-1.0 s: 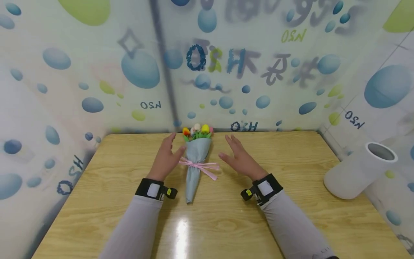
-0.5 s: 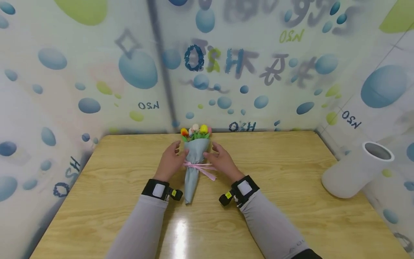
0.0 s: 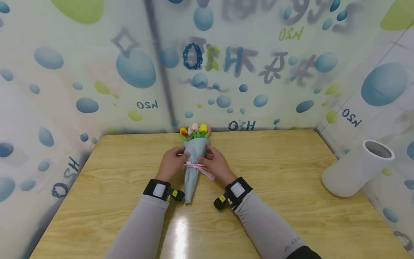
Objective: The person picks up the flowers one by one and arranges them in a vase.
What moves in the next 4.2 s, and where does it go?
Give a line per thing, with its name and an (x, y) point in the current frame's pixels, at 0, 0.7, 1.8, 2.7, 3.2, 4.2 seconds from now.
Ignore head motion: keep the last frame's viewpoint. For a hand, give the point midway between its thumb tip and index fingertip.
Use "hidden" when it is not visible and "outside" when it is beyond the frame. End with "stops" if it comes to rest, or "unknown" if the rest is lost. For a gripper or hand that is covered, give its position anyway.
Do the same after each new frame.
bunch of colorful tulips: (195, 132) (196, 133) (205, 137) (215, 139) (219, 140) (219, 141)
light blue wrapping paper: (193, 162) (195, 164) (208, 169) (219, 175) (225, 177) (224, 176)
pink ribbon: (193, 165) (195, 167) (208, 172) (219, 177) (224, 180) (223, 178)
left hand: (183, 150) (185, 152) (198, 157) (209, 162) (215, 164) (201, 161)
right hand: (198, 151) (198, 152) (210, 157) (220, 161) (225, 163) (234, 157)

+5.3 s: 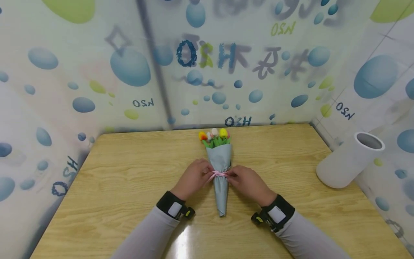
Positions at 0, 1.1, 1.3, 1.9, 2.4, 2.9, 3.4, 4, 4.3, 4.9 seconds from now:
left hand: (210, 174) (210, 174) (210, 174) (209, 174) (207, 174) (204, 174) (201, 172) (196, 170) stops
right hand: (223, 179) (224, 178) (224, 179) (226, 178) (229, 178) (233, 179) (236, 179) (239, 181) (241, 182) (234, 178)

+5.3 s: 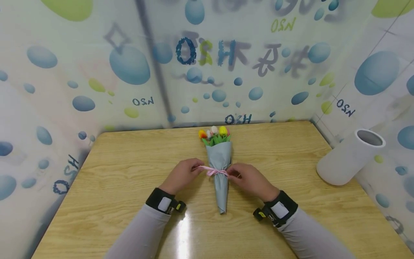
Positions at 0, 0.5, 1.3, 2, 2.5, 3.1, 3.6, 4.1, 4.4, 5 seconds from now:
left hand: (201, 168) (200, 168) (199, 168) (198, 168) (198, 168) (205, 168) (202, 169) (195, 172) (190, 172) (181, 171)
right hand: (224, 177) (226, 178) (235, 181) (242, 182) (241, 179) (223, 177) stops

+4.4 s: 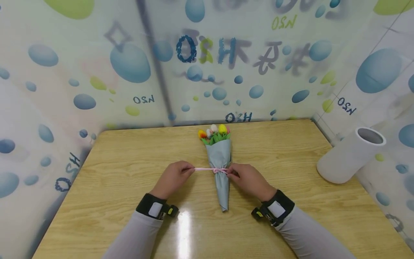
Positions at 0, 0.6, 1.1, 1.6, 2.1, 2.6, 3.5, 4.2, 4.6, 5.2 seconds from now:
left hand: (191, 171) (182, 170) (179, 170) (199, 170) (206, 171) (196, 168) (183, 164) (178, 160) (188, 155) (213, 173)
right hand: (224, 176) (224, 176) (224, 176) (224, 176) (224, 176) (228, 176) (245, 175) (247, 172) (233, 163) (221, 171)

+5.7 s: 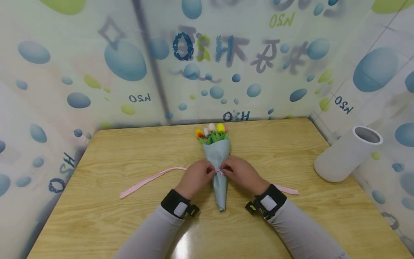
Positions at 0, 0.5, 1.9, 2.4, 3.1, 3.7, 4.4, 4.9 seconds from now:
pink ribbon: (219, 170) (219, 169) (219, 169) (220, 170) (221, 168) (220, 176) (209, 184) (209, 184)
left hand: (211, 173) (209, 174) (210, 172) (212, 172) (213, 170) (199, 173) (149, 179) (131, 182)
right hand: (218, 171) (220, 170) (219, 169) (220, 169) (218, 168) (232, 174) (265, 176) (276, 176)

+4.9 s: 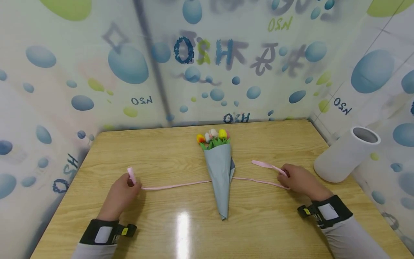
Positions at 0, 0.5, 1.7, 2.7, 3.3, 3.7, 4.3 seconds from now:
bunch of colorful tulips: (213, 139) (213, 139) (212, 137) (217, 128) (220, 117) (222, 123) (217, 131)
light blue wrapping paper: (221, 172) (221, 172) (216, 171) (218, 168) (216, 163) (208, 163) (204, 165)
pink ribbon: (209, 181) (164, 184) stops
left hand: (133, 182) (159, 158) (205, 164) (207, 161) (203, 163) (189, 167) (187, 167)
right hand: (276, 177) (244, 159) (219, 163) (214, 161) (217, 155) (217, 157) (212, 160)

